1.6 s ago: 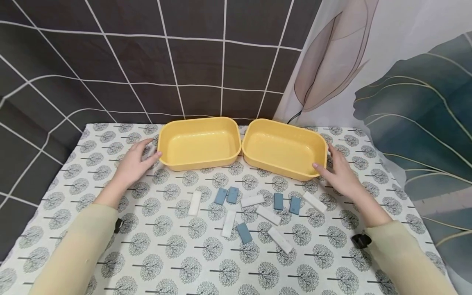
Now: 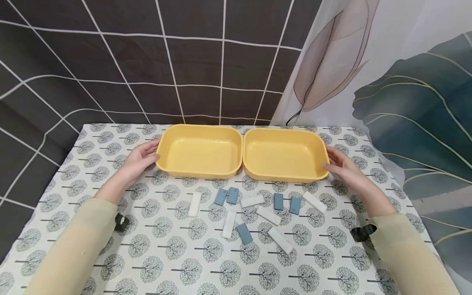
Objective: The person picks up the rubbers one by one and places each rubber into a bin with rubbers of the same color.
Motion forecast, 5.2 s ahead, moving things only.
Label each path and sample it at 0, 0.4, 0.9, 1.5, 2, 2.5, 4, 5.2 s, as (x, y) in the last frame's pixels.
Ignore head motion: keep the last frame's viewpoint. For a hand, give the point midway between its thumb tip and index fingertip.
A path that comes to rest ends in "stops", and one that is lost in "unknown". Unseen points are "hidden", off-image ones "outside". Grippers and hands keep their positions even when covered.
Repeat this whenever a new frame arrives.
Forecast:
white rectangular rubber: (315, 202) (315, 202) (315, 202) (315, 202) (315, 202) (315, 202) (313, 201) (305, 201)
right hand: (326, 155) (326, 157) (326, 157) (332, 162) (334, 181) (324, 194) (316, 202) (309, 200)

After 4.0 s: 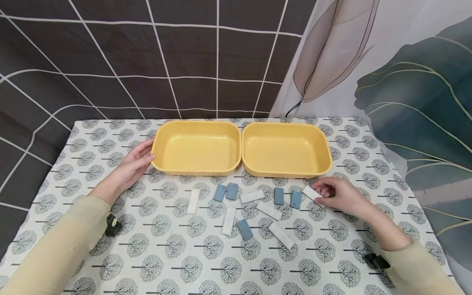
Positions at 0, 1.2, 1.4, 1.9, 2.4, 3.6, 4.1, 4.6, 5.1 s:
white rectangular rubber: (314, 196) (306, 196) (298, 194) (273, 186) (253, 178) (206, 152) (190, 148) (180, 145) (177, 145)
right hand: (318, 196) (310, 196) (302, 193) (277, 185) (257, 176) (208, 148) (193, 145) (183, 143) (181, 143)

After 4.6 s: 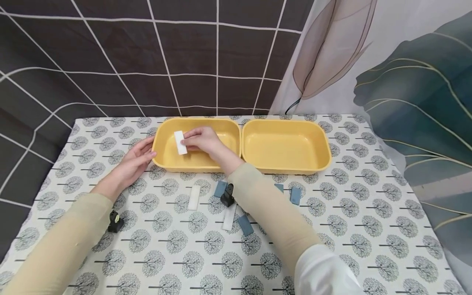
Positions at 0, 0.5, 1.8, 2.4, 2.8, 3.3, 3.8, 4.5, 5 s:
right hand: (184, 140) (181, 140) (179, 147) (180, 149) (180, 150) (180, 151) (179, 149) (187, 147) (220, 155)

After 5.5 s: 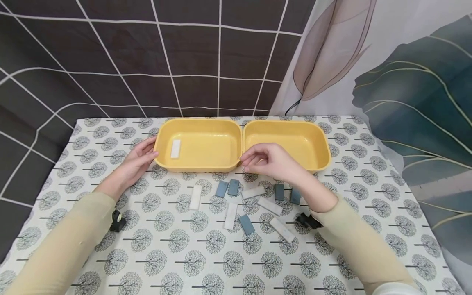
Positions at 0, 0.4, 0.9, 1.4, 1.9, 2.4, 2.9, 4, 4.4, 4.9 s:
right hand: (246, 165) (263, 183) (272, 201) (278, 213) (282, 219) (283, 225) (284, 227) (281, 227) stops

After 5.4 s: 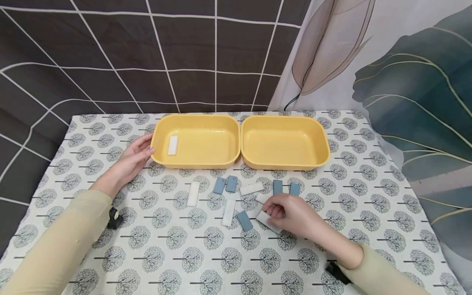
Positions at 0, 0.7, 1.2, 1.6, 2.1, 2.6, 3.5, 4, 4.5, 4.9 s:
white rectangular rubber: (269, 222) (254, 214) (245, 206) (237, 201) (227, 193) (220, 183) (205, 163) (198, 154) (194, 149) (188, 146)
right hand: (270, 218) (255, 209) (245, 202) (238, 197) (228, 188) (220, 178) (206, 156) (199, 147) (195, 142) (189, 140)

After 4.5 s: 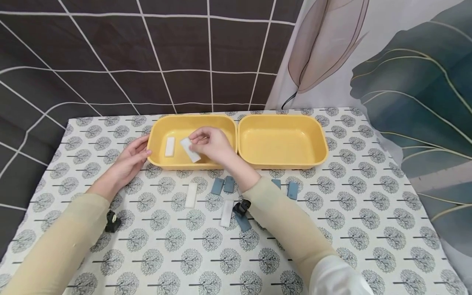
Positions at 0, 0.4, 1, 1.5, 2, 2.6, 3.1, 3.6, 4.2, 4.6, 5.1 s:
white rectangular rubber: (190, 150) (185, 147) (186, 144) (183, 142) (182, 143) (182, 145) stops

